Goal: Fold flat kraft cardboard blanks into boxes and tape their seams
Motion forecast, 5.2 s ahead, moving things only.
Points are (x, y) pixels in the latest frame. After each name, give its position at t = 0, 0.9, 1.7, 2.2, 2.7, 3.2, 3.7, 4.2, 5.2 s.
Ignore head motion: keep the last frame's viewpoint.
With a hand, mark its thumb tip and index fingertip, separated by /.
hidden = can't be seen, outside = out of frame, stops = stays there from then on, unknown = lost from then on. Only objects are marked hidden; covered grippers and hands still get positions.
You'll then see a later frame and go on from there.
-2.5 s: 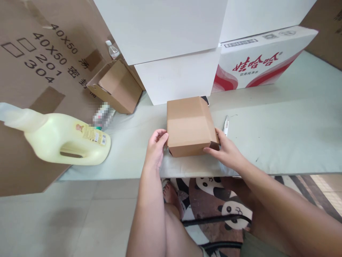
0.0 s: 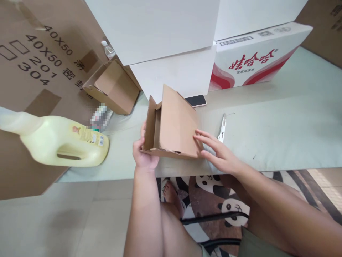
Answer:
small kraft cardboard box: (172, 127) (175, 122) (175, 123) (175, 127) (175, 127) (177, 128) (177, 128) (179, 127) (182, 128)
white utility knife: (222, 128) (222, 128) (225, 128) (228, 122) (216, 124) (214, 126) (216, 128) (223, 133) (220, 124)
left hand: (145, 132)/(150, 121) (149, 132)/(153, 131) (146, 133)/(151, 131) (146, 133)/(151, 133) (147, 132)/(149, 134) (155, 131)/(153, 137) (154, 131)/(153, 139) (153, 132)/(154, 137) (157, 132)/(157, 136)
right hand: (200, 150)/(192, 136) (201, 143)/(200, 131) (217, 130)/(216, 123) (228, 129)/(225, 122) (217, 130)/(209, 128) (215, 131)/(208, 123) (216, 130)/(209, 123) (221, 131)/(212, 126) (221, 127)/(215, 119)

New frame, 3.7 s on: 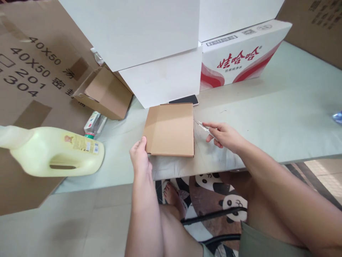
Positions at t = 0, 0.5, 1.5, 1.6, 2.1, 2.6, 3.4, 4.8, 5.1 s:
white utility knife: (205, 128) (212, 132) (208, 124) (208, 124) (208, 130) (210, 123) (207, 126) (233, 112) (240, 110)
left hand: (146, 135)/(147, 143) (147, 136)/(147, 141) (150, 136)/(150, 140) (150, 136)/(150, 140) (149, 135)/(150, 139) (148, 134)/(150, 139) (149, 135)/(150, 139) (144, 138)/(147, 137) (147, 138)/(152, 135)
right hand: (208, 129)/(201, 123) (213, 130)/(205, 125) (213, 126)/(206, 119) (212, 126)/(205, 120) (212, 131)/(204, 125) (211, 128)/(208, 123) (205, 132)/(204, 129) (216, 119)/(223, 126) (219, 119)/(223, 127)

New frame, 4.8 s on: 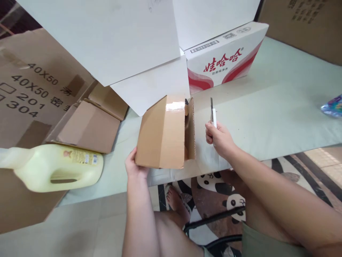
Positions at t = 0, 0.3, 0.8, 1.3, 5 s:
small kraft cardboard box: (166, 133) (166, 136) (165, 130) (164, 125) (171, 150)
white utility knife: (214, 117) (215, 117) (215, 117) (203, 129) hidden
right hand: (203, 123)/(210, 129) (205, 124)/(211, 130) (208, 123)/(211, 131) (205, 133)/(200, 124) (208, 130)/(206, 136)

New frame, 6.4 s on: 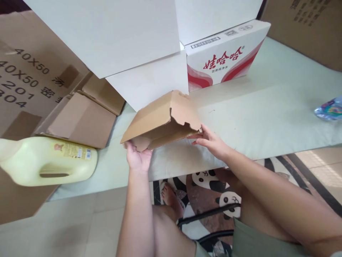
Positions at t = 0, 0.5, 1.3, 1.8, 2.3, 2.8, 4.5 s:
small kraft cardboard box: (163, 121) (167, 120) (163, 121) (169, 135) (171, 133) (189, 112) (268, 48)
left hand: (125, 137)/(137, 129) (134, 136)/(144, 129) (131, 139)/(138, 133) (131, 143)/(139, 131) (122, 141)/(130, 135) (153, 144)/(159, 130) (161, 144)/(168, 148)
right hand: (194, 141)/(189, 124) (201, 127)/(199, 127) (214, 119)/(208, 111) (185, 150)/(177, 141) (199, 130)/(196, 120) (194, 144)/(187, 121) (297, 61)/(316, 47)

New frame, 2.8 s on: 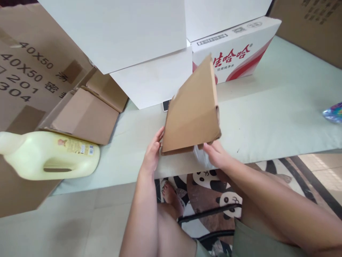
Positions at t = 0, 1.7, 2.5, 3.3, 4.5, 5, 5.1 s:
small kraft cardboard box: (193, 111) (275, 47) stops
small kraft cardboard box: (83, 116) (83, 116) (83, 116) (142, 138) (177, 150) (160, 121) (161, 121)
left hand: (157, 141)/(163, 128) (165, 142)/(172, 146) (102, 150)/(115, 148) (79, 170)/(85, 161) (137, 138)/(142, 134) (131, 136)/(141, 135) (130, 136)/(150, 135)
right hand: (199, 143)/(192, 119) (309, 59)/(330, 45) (113, 129)/(104, 121) (136, 140)/(137, 147) (195, 147)/(185, 143) (185, 152)/(176, 128) (183, 153)/(175, 127)

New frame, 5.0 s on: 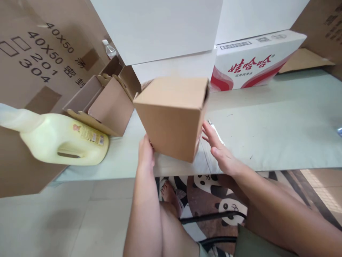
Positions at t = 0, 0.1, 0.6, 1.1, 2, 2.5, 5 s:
white utility knife: (215, 131) (215, 131) (215, 131) (215, 132) (225, 163) (221, 163) hidden
small kraft cardboard box: (174, 118) (175, 119) (189, 142) (187, 150) (188, 149) (188, 149) (185, 133)
left hand: (148, 129)/(156, 129) (148, 129)/(166, 131) (165, 130)/(165, 125) (163, 132)/(159, 126) (166, 132)/(162, 126) (167, 131)/(163, 126) unknown
right hand: (209, 149)/(199, 125) (209, 150)/(201, 123) (211, 145)/(203, 148) (216, 138)/(216, 129) (210, 156)/(205, 160) (209, 157)/(205, 162) (208, 151)/(203, 136)

